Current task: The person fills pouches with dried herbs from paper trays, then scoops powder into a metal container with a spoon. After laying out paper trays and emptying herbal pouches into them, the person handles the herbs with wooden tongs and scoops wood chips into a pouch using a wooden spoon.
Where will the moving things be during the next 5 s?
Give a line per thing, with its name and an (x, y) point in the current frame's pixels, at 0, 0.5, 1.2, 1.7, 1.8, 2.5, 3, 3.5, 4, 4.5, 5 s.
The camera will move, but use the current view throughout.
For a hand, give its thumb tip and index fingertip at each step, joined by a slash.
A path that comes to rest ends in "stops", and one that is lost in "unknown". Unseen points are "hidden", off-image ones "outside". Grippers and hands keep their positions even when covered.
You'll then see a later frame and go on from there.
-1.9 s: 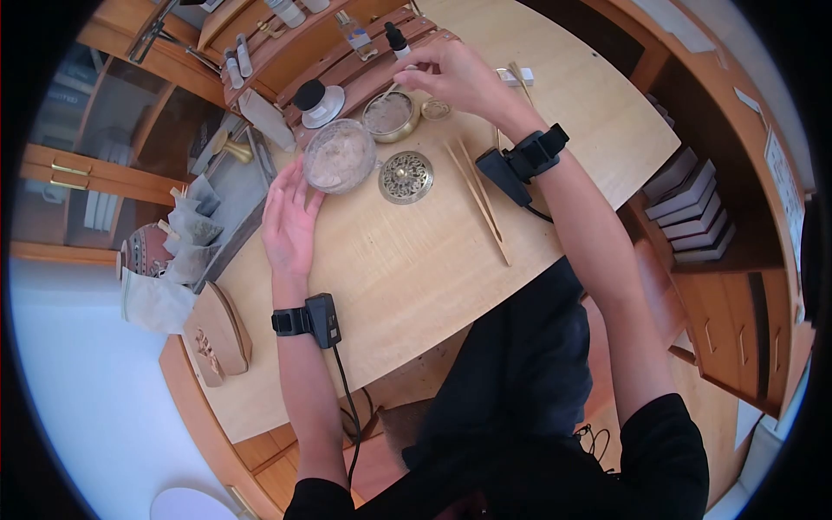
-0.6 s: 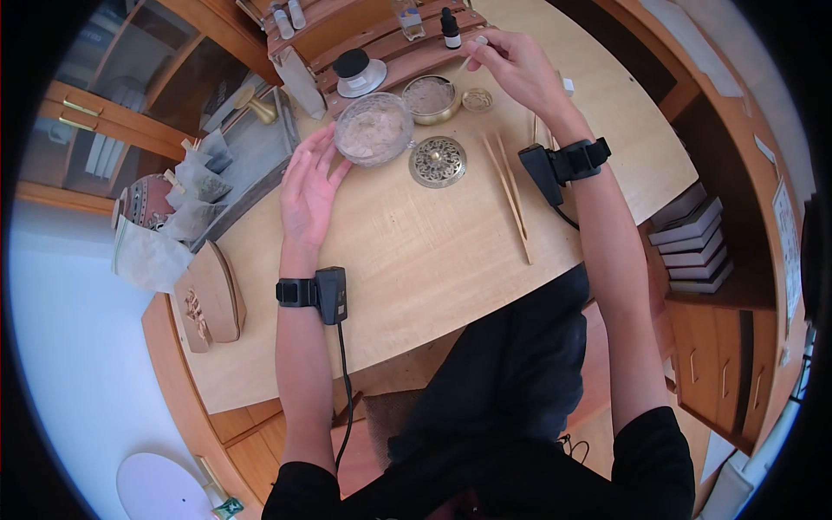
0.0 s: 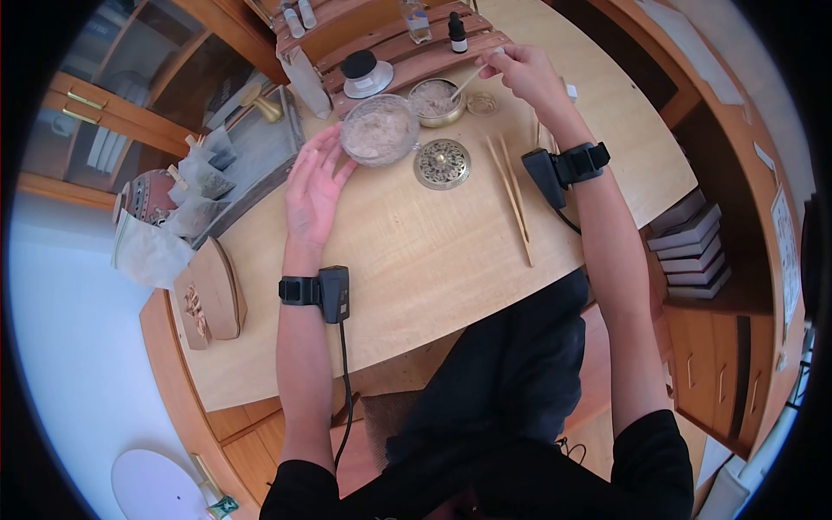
long thin metal spoon: (469, 79) (455, 91) (456, 62) (406, 91) (418, 73) (455, 89) (459, 88) (461, 83) (450, 57) (420, 73) (458, 79)
right hand: (488, 55)/(478, 64) (477, 66)/(468, 72) (491, 45)/(482, 51) (441, 73)/(429, 79) (458, 55)/(444, 61) (474, 68)/(466, 76) (485, 64)/(489, 81) (485, 61)/(487, 80) (490, 42)/(484, 61) (465, 50)/(462, 65) (486, 52)/(489, 66)

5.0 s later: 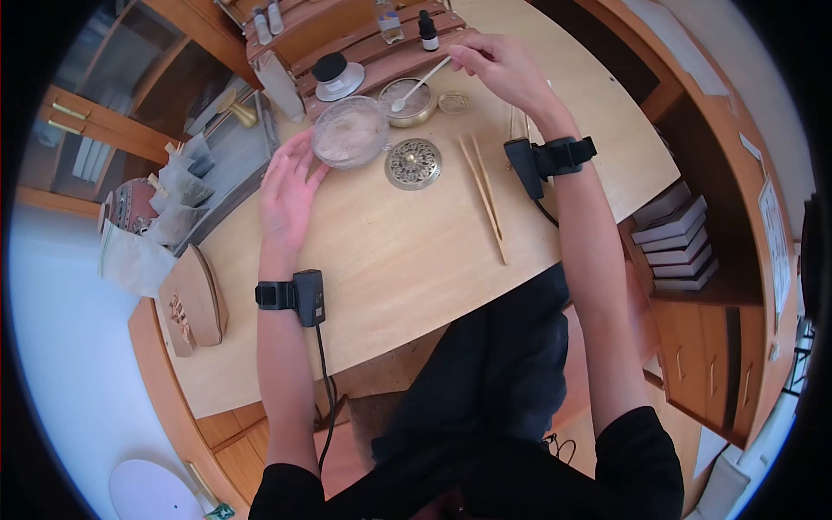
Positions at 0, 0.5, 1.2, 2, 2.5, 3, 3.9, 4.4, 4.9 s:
long thin metal spoon: (426, 78) (430, 73) (427, 76) (422, 79) (440, 73) (433, 87) (375, 82) (412, 59) (423, 85)
right hand: (454, 50)/(458, 63) (451, 56)/(452, 63) (454, 52)/(452, 65) (447, 56)/(449, 70) (467, 49)/(462, 59) (452, 62)/(457, 83) (415, 58)/(411, 75) (450, 39)/(448, 52) (447, 64)/(452, 81)

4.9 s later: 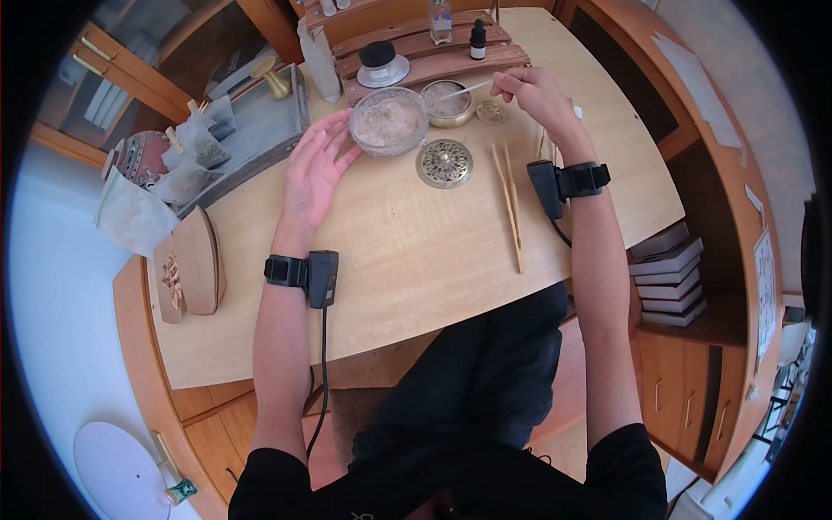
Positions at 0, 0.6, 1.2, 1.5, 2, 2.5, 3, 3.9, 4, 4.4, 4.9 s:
long thin metal spoon: (468, 90) (471, 70) (445, 73) (475, 73) (474, 90) (461, 71) (463, 71) (477, 80) (477, 74) (427, 98) (415, 109)
right hand: (496, 75)/(495, 92) (513, 64)/(503, 78) (486, 62)/(481, 70) (510, 59)/(509, 73) (506, 77)/(503, 93) (508, 60)/(500, 77) (509, 56)/(500, 75) (514, 71)/(508, 87) (515, 67)/(509, 83) (464, 83)/(462, 96) (451, 89)/(449, 100)

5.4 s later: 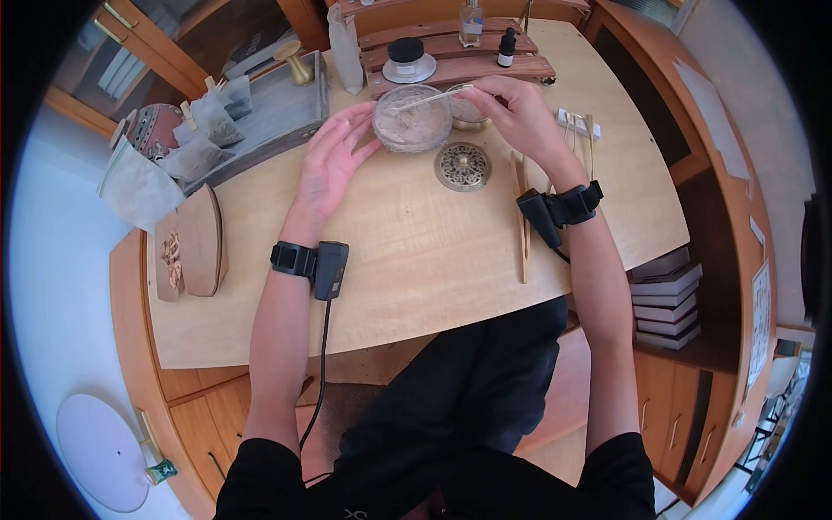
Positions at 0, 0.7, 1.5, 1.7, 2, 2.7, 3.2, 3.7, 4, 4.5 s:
long thin metal spoon: (430, 99) (453, 106) (452, 93) (457, 92) (462, 88) (465, 104) (465, 84) (444, 98) (459, 85) (467, 93)
right hand: (468, 94)/(465, 92) (493, 92)/(490, 100) (490, 85)/(486, 91) (492, 86)/(488, 92) (498, 80)/(494, 89) (500, 86)/(501, 98) (504, 81)/(501, 85) (479, 96)/(479, 94) (491, 87)/(489, 87) (507, 82)/(506, 89)

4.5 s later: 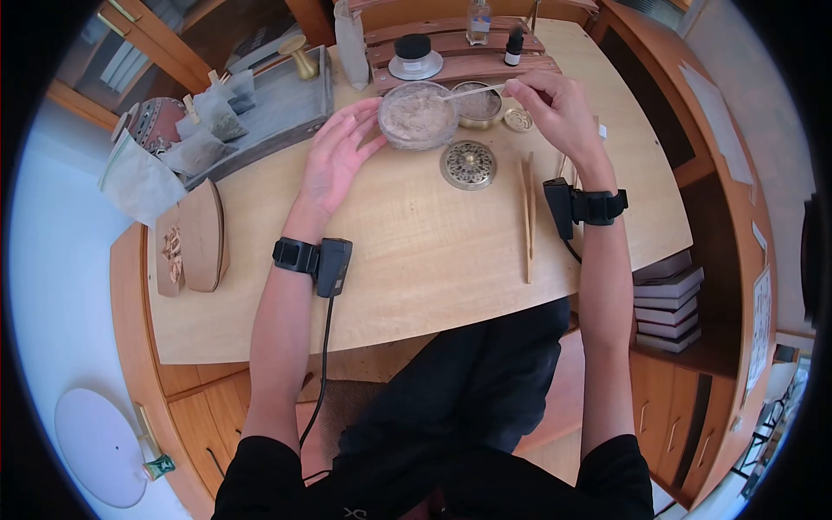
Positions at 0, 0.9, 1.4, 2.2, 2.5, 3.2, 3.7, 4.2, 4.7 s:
long thin metal spoon: (474, 91) (488, 82) (513, 87) (513, 91) (515, 77) (474, 85) (513, 100) (505, 95) (504, 74)
right hand: (516, 81)/(514, 88) (536, 76)/(529, 88) (539, 80)/(542, 85) (546, 86)/(540, 100) (556, 77)/(546, 91) (523, 78)/(514, 91) (546, 89)/(547, 105) (544, 90)/(537, 103) (548, 73)/(537, 87)

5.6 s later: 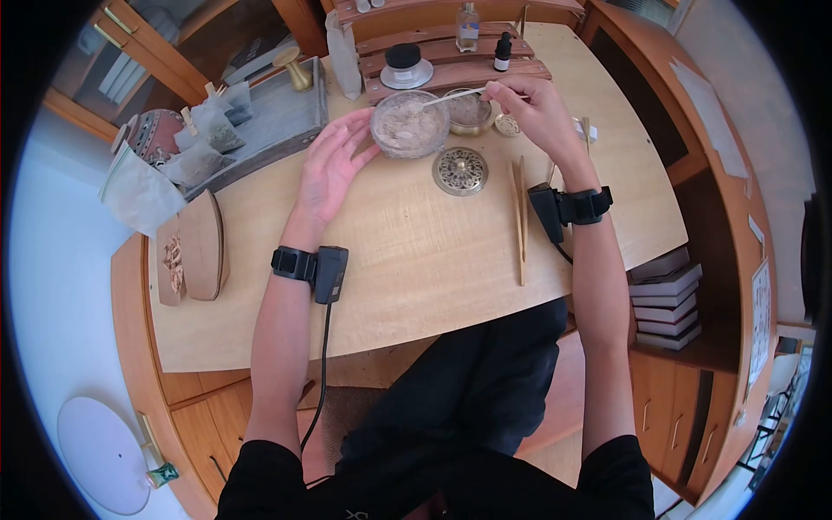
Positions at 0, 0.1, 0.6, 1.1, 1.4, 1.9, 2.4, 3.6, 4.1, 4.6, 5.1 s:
long thin metal spoon: (455, 96) (460, 93) (502, 77) (502, 93) (499, 89) (498, 94) (500, 96) (464, 85) (476, 91) (475, 101) (499, 122)
right hand: (493, 87)/(489, 96) (497, 86)/(493, 96) (542, 72)/(534, 85) (525, 84)/(532, 89) (521, 85)/(527, 88) (525, 86)/(524, 93) (530, 86)/(528, 94) (473, 65)/(479, 71) (483, 69)/(488, 73) (488, 80)/(492, 78) (521, 113)/(523, 119)

